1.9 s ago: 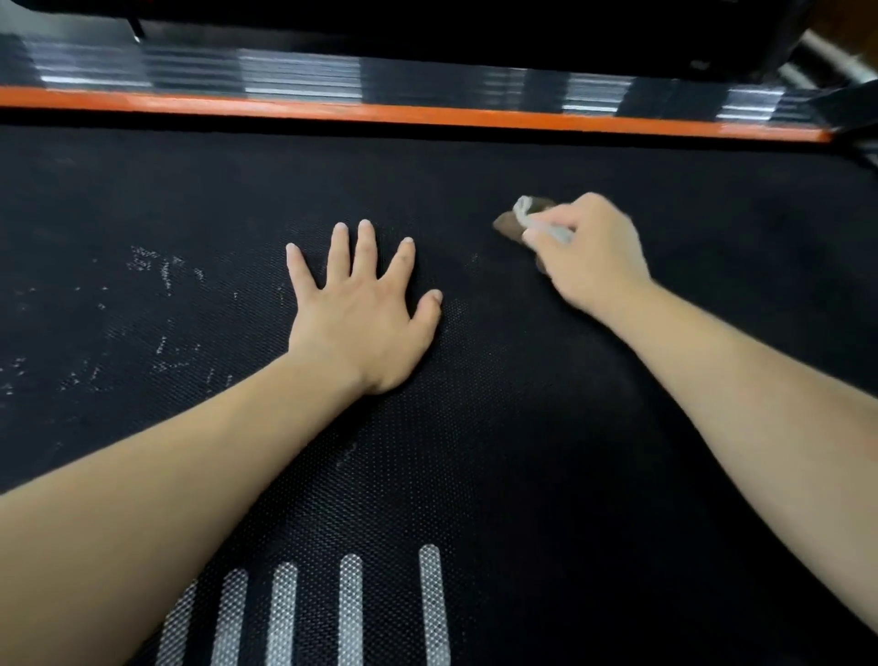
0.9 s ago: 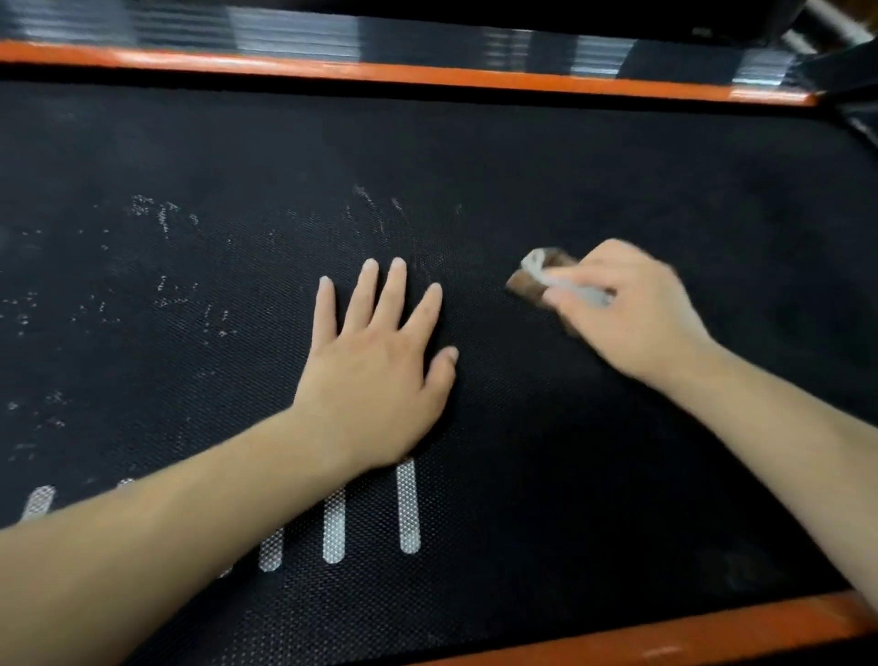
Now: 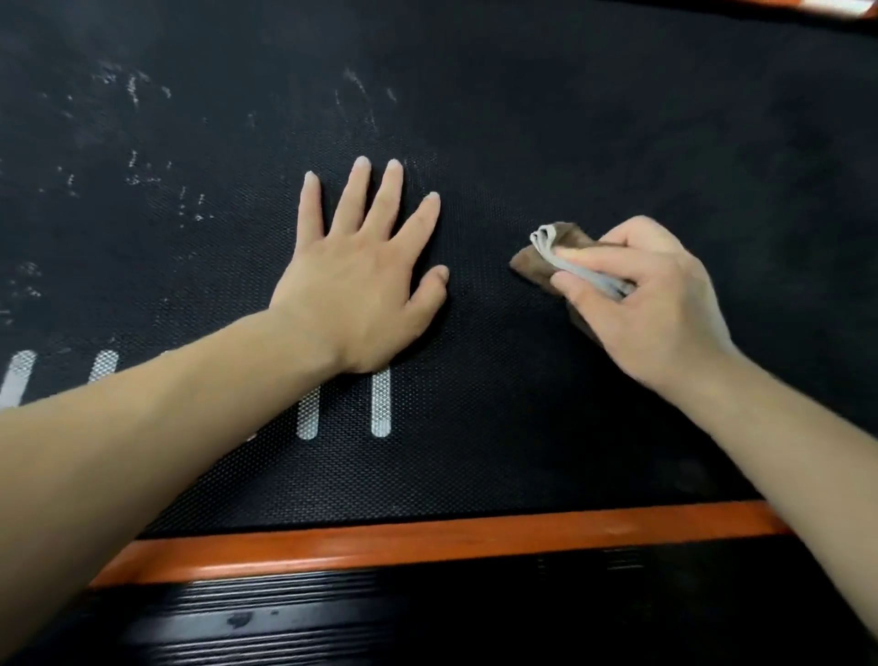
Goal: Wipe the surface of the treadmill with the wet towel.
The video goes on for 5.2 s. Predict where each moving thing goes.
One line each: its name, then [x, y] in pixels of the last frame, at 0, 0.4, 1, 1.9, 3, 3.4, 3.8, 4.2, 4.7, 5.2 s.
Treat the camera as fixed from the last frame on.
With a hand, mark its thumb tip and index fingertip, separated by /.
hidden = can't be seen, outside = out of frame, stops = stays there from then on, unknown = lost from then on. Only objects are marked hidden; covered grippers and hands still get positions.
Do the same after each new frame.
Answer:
brown towel with gray trim: [565, 266] [572, 359] [521, 422] [627, 276] [666, 142] [652, 109] [648, 76] [638, 65] [556, 49] [570, 6]
left hand: [440, 264]/[427, 193] [425, 326]/[428, 251] [443, 303]/[444, 233] [519, 247]/[496, 188] [527, 195]/[508, 146] [532, 187]/[516, 132] [530, 187]/[515, 131] [536, 173]/[515, 123] [547, 150]/[527, 95] [548, 151]/[528, 94]
right hand: [561, 274]/[557, 242] [558, 376]/[554, 338] [522, 448]/[496, 423] [617, 298]/[610, 272] [657, 130]/[647, 122] [638, 100]/[632, 87] [634, 70]/[626, 66] [623, 61]/[610, 66] [552, 46]/[543, 43] [562, 2]/[557, 2]

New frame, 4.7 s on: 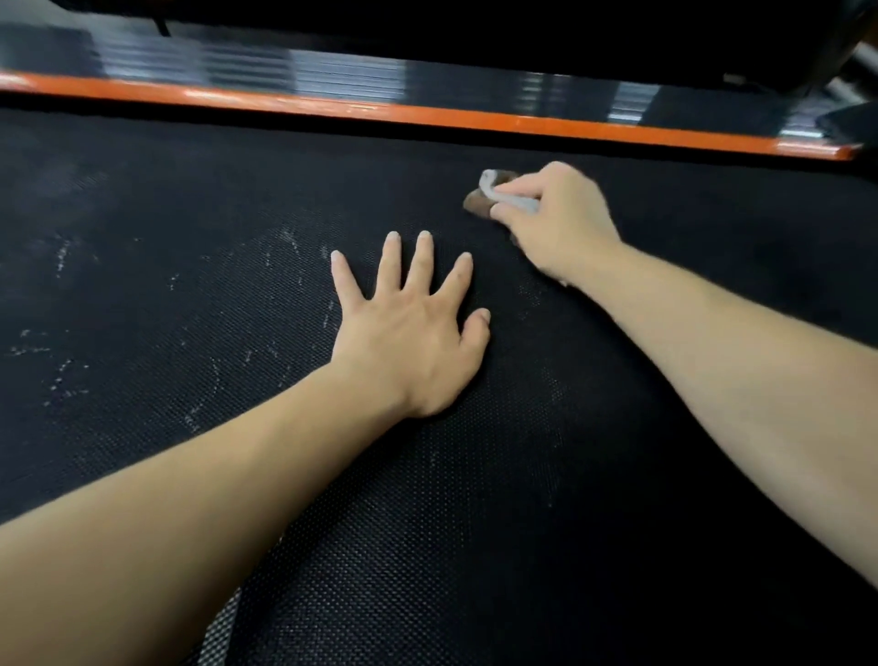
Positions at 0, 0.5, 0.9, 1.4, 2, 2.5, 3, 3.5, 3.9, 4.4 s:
brown towel with gray trim: [501, 200] [517, 161] [583, 161] [629, 193] [619, 285] [688, 308] [672, 415] [690, 636] outside outside
left hand: [483, 306]/[466, 247] [483, 307]/[466, 246] [484, 307]/[466, 248] [490, 311]/[473, 253] [557, 398]/[533, 317] [557, 395]/[532, 320] stops
right hand: [494, 199]/[488, 194] [507, 159]/[505, 157] [565, 158]/[565, 160] [620, 189]/[612, 195] [616, 292]/[604, 272] [679, 298]/[660, 285] [653, 423]/[643, 382] outside/[643, 621] outside outside

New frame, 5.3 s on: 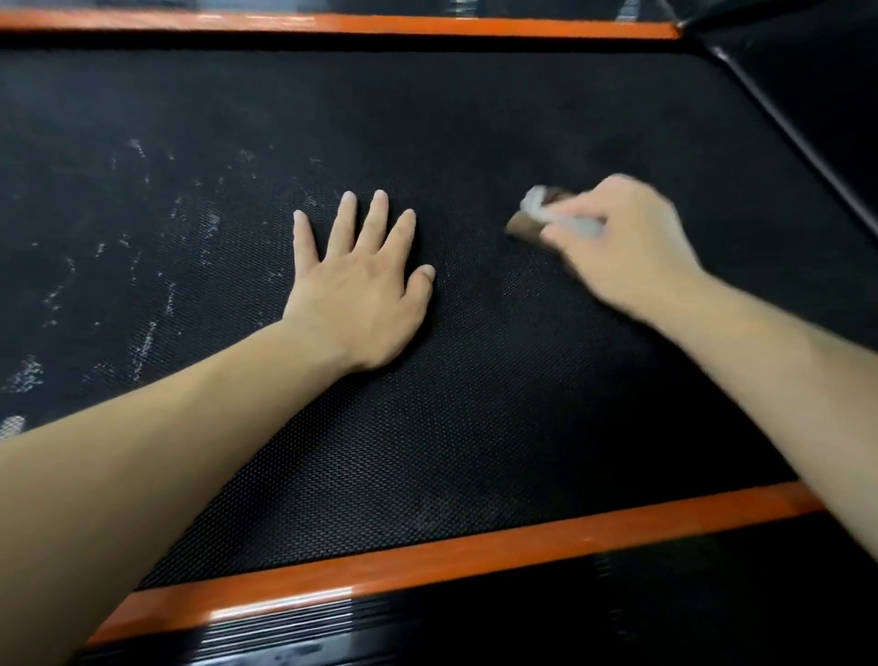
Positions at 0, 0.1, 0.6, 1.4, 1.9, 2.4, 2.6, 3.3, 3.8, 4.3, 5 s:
brown towel with gray trim: [551, 220] [571, 194] [490, 195] [452, 138] [473, 100] [494, 57] [394, 63] [564, 57] [574, 58] [558, 95] [565, 155]
left hand: [424, 263]/[404, 207] [425, 262]/[405, 206] [428, 240]/[408, 201] [433, 227]/[403, 174] [433, 194]/[413, 148] [432, 191]/[411, 142] [435, 192]/[413, 143] [493, 192]/[475, 143] [555, 178]/[539, 139] [572, 187]/[538, 142] [521, 206]/[500, 155]
right hand: [540, 223]/[529, 207] [552, 188]/[542, 179] [478, 199]/[468, 201] [446, 139]/[440, 140] [469, 103]/[465, 93] [483, 50]/[486, 62] [381, 66]/[378, 62] [558, 51]/[556, 57] [561, 52]/[556, 71] [561, 95]/[552, 90] [557, 160]/[548, 151]

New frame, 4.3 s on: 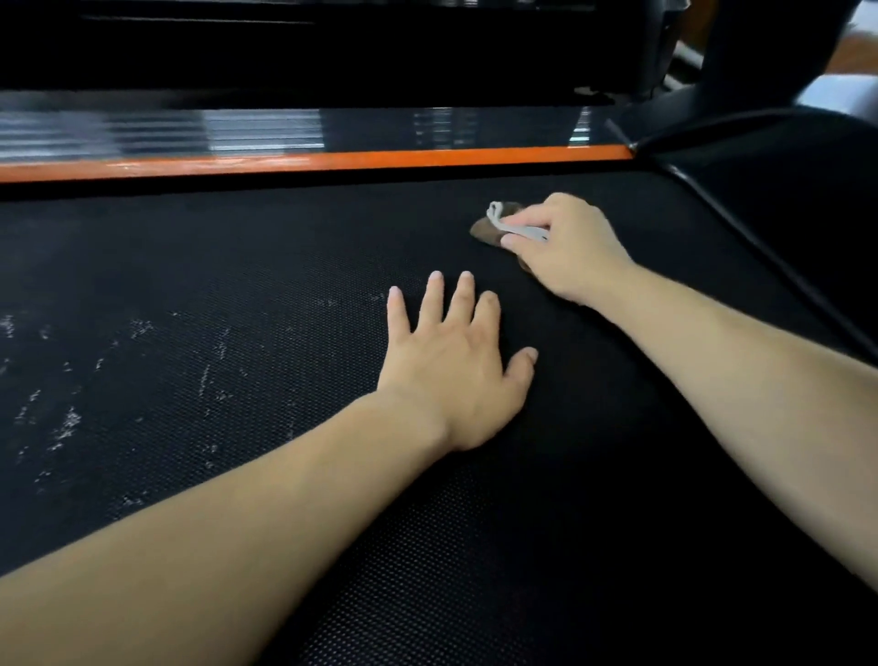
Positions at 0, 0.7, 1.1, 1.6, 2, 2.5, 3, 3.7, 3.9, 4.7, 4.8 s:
brown towel with gray trim: [509, 228] [519, 303] [523, 361] [555, 423] [554, 517] [647, 534] outside outside outside [666, 477] [736, 371]
left hand: [529, 344]/[489, 284] [467, 376]/[444, 305] [463, 375]/[443, 304] [445, 373]/[438, 311] [442, 520]/[441, 415] [438, 516]/[438, 421] [438, 513]/[436, 418] [488, 506]/[459, 421] [559, 474]/[538, 399] [575, 474]/[558, 389] [576, 473]/[557, 389]
right hand: [512, 229]/[503, 222] [510, 311]/[500, 296] [511, 373]/[501, 359] [549, 437]/[527, 406] [548, 538]/[522, 499] [606, 521]/[582, 520] outside outside outside [656, 495]/[631, 454] [718, 373]/[710, 346]

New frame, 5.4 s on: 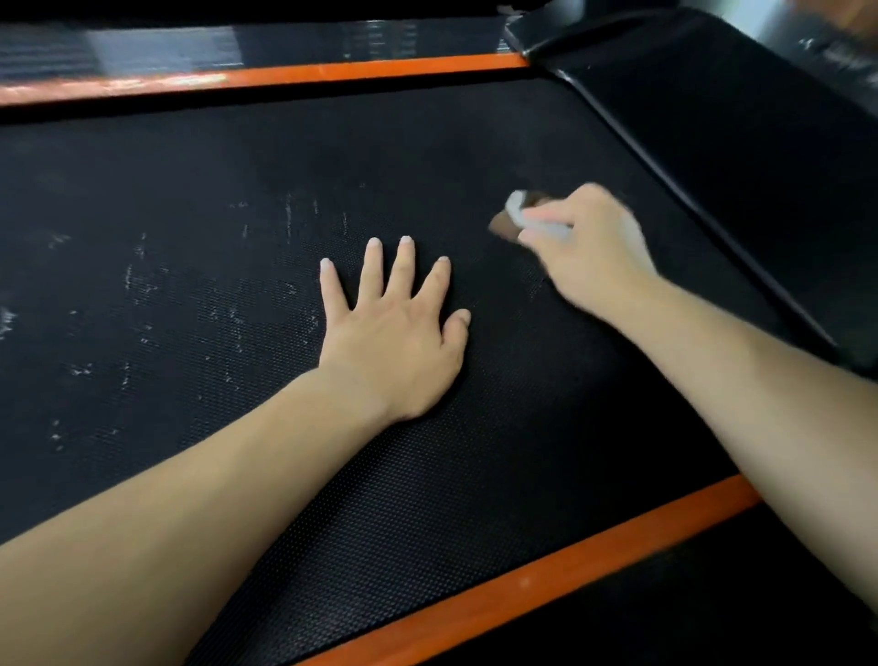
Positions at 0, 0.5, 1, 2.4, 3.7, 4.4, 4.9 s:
brown towel with gray trim: [531, 221] [498, 188] [540, 130] [565, 108] [571, 120] [639, 196] [746, 308]
left hand: [462, 306]/[442, 252] [475, 266]/[448, 205] [467, 231]/[439, 184] [467, 229]/[438, 176] [480, 259]/[452, 208] [501, 338]/[475, 267] [499, 340]/[473, 271]
right hand: [517, 229]/[507, 214] [493, 194]/[486, 182] [525, 132]/[525, 122] [562, 104]/[562, 119] [556, 118]/[554, 118] [626, 193]/[625, 179] [739, 301]/[732, 296]

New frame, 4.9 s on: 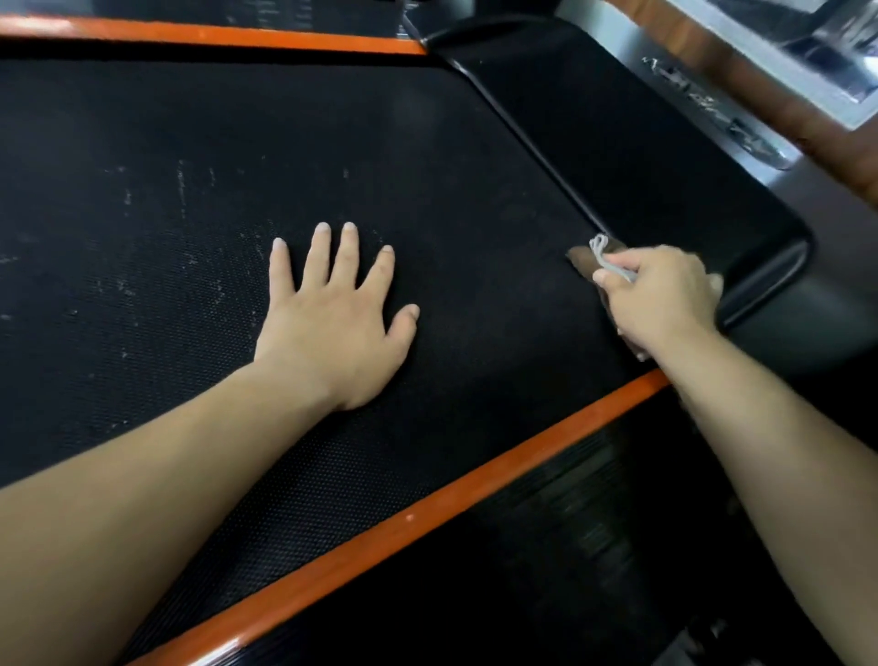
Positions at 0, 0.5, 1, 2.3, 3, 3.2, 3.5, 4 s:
brown towel with gray trim: [608, 271] [571, 303] [429, 371] outside hidden hidden hidden hidden
left hand: [411, 301]/[383, 240] [403, 304]/[383, 261] [90, 471]/[111, 354] unknown
right hand: [603, 264]/[598, 261] [563, 308]/[564, 286] [405, 373]/[416, 357] outside unknown

